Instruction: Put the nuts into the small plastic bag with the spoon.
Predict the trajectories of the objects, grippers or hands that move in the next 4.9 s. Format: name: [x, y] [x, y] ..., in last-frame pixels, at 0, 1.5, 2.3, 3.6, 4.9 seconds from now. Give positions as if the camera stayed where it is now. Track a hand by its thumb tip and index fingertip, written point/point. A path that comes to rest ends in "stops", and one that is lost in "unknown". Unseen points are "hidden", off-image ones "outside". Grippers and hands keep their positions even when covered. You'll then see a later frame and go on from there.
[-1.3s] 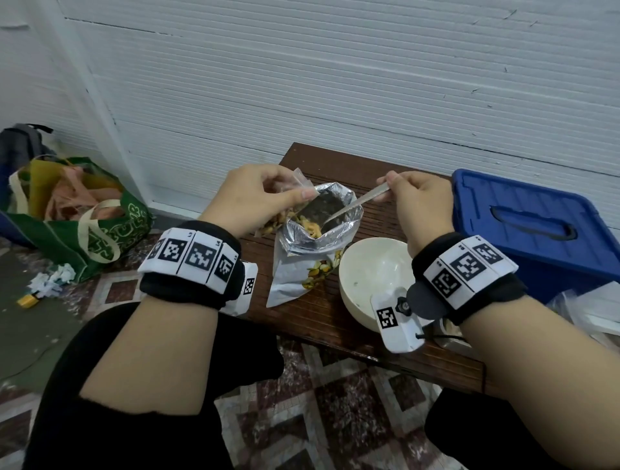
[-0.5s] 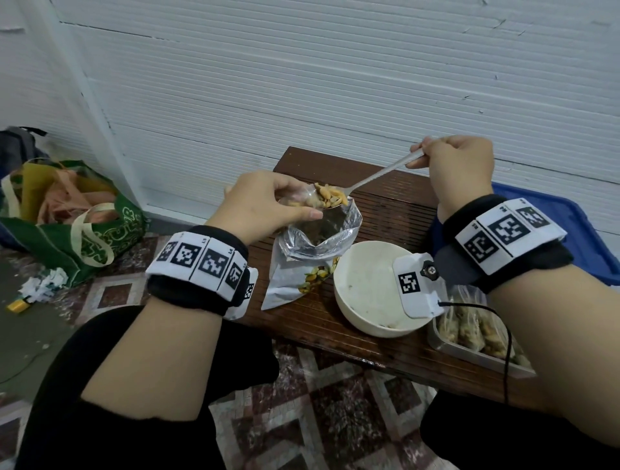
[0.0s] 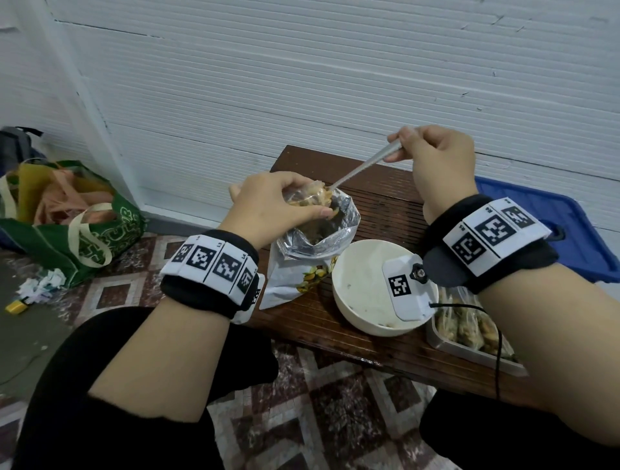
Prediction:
metal spoon: [356, 171] hidden [357, 204] stops
small clear zip bag: [308, 197] [387, 201] [441, 275] [575, 343] [564, 330]
left hand: [347, 214]/[320, 197] [405, 191]/[400, 166] [433, 294]/[424, 237] [463, 308]/[456, 280] [393, 309]/[386, 263]
right hand: [406, 129]/[388, 144] [434, 164]/[405, 195] [444, 246]/[438, 259] [566, 306]/[575, 326] [546, 271]/[544, 279]

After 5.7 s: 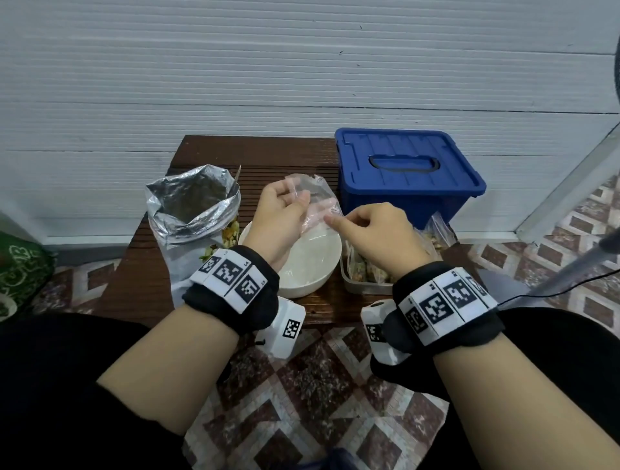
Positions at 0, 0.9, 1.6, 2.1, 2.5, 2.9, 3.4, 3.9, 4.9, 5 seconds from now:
small clear zip bag: [314, 201] [305, 217] [301, 208] [308, 218] [320, 227] [314, 227] [312, 208] [307, 213] stops
left hand: [304, 198]/[298, 187] [285, 182]/[282, 194] [300, 198]/[291, 192] [312, 222]/[310, 186] [327, 258]/[322, 198] [318, 244]/[313, 226] [317, 230]/[310, 195] [327, 239]/[315, 201] stops
right hand: [325, 214]/[338, 235] [325, 216]/[322, 218] [313, 235]/[320, 241] [317, 233]/[323, 237] [325, 228]/[329, 236] [321, 221]/[327, 229] [326, 222]/[331, 228] [318, 210]/[323, 228] [328, 207]/[329, 223] [332, 199]/[330, 219]

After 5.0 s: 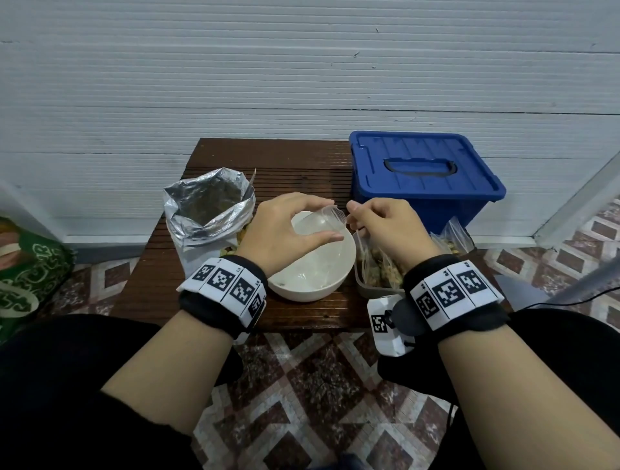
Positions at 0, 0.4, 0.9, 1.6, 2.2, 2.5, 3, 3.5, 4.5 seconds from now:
metal spoon: [253, 178] [253, 178] [253, 177] [225, 192] [236, 197] [255, 187] [276, 149] [258, 150] [245, 144]
small clear zip bag: [324, 220] [280, 168] [148, 182] [156, 188] [162, 190] [170, 188] [177, 187] [196, 186] [199, 176]
left hand: [344, 240]/[335, 207] [308, 185]/[291, 149] [179, 183]/[159, 161] [190, 201]/[165, 175] [194, 201]/[179, 172] [198, 200]/[182, 169] [205, 201]/[192, 167] [230, 202]/[214, 179] [232, 178]/[222, 162]
right hand: [348, 203]/[345, 223] [340, 196]/[337, 213] [249, 176]/[256, 181] [215, 171]/[218, 175] [246, 159]/[233, 177] [285, 137]/[270, 155] [319, 93]/[297, 114] [287, 91]/[269, 112] [284, 103]/[267, 106]

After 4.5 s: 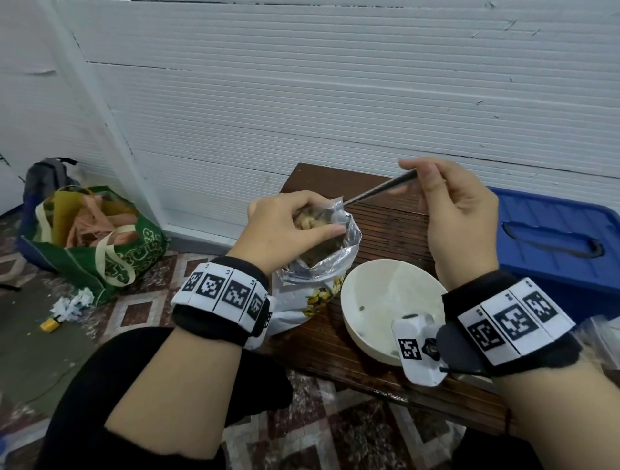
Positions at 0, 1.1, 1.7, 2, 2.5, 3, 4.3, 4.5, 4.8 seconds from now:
metal spoon: [368, 194] hidden [347, 242] [351, 244] [368, 208] [370, 187] [347, 232] [344, 239] [352, 233]
small clear zip bag: [318, 217] [301, 212] [306, 226] [298, 222] [274, 211] [295, 214] [294, 213] [290, 213] [286, 211]
left hand: [352, 227]/[340, 206] [328, 214]/[315, 206] [335, 226]/[320, 220] [329, 218]/[315, 211] [305, 223]/[295, 203] [325, 236]/[313, 209] [322, 223]/[308, 212] [319, 222]/[305, 211] [312, 219]/[300, 205]
right hand: [427, 163]/[405, 162] [345, 216]/[338, 220] [357, 224]/[349, 242] [383, 210]/[365, 228] [426, 168]/[401, 179] [419, 139]/[396, 157] [334, 225]/[326, 239] [353, 216]/[338, 231] [390, 193]/[374, 211]

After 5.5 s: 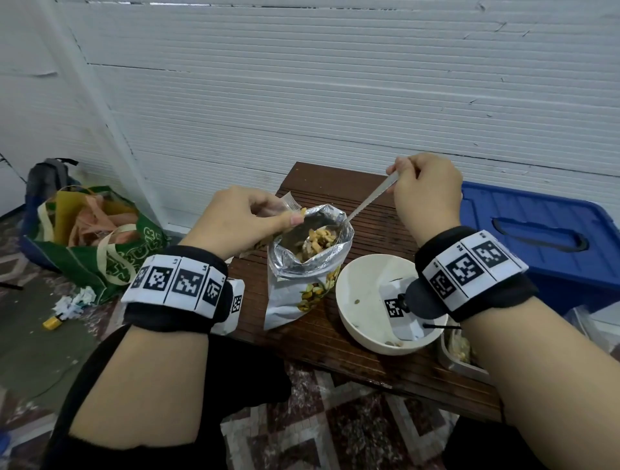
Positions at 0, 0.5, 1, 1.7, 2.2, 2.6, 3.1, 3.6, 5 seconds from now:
metal spoon: [360, 208] [372, 195] [347, 184] [351, 213] [351, 218] stops
small clear zip bag: [279, 213] [277, 215] [296, 215] [275, 201] [318, 203] [403, 235] [457, 275] [485, 303] [525, 322]
left hand: [307, 218]/[295, 214] [305, 220]/[291, 211] [324, 235]/[311, 209] [294, 178]/[287, 173] [337, 178]/[333, 156] [418, 232]/[413, 203] [451, 305]/[448, 245] [472, 322]/[470, 288] [421, 298]/[413, 278]
right hand: [401, 157]/[382, 177] [427, 156]/[402, 171] [396, 132]/[374, 150] [383, 162]/[371, 178] [364, 192]/[364, 213] [424, 203]/[420, 232] [472, 242]/[465, 262] [478, 291]/[495, 308] [523, 294]/[533, 311]

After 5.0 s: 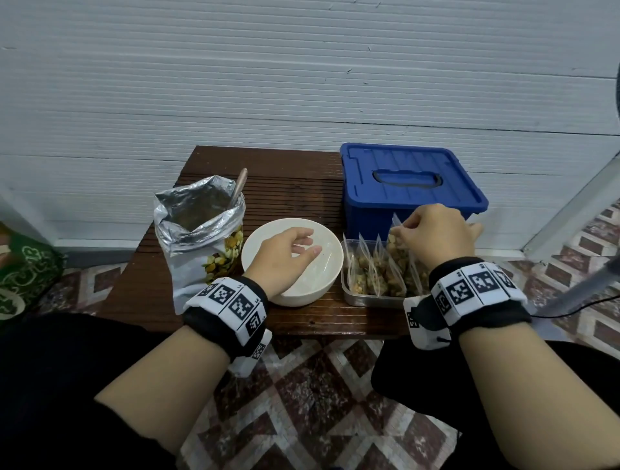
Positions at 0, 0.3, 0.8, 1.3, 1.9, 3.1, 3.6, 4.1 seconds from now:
small clear zip bag: hidden hidden hidden [315, 217] [318, 231] [325, 229] [325, 230] [320, 229]
left hand: [318, 247]/[312, 232] [318, 278]/[306, 240] [329, 276]/[330, 269] [309, 211]/[300, 225] [297, 202]/[300, 204] [346, 252]/[335, 213] [347, 254]/[330, 215] [337, 236]/[330, 220]
right hand: [396, 225]/[405, 237] [384, 203]/[395, 203] [355, 208]/[365, 208] [323, 218]/[333, 224] [332, 238]/[334, 229] [340, 222]/[342, 205] [338, 216]/[341, 204] [339, 213]/[342, 203]

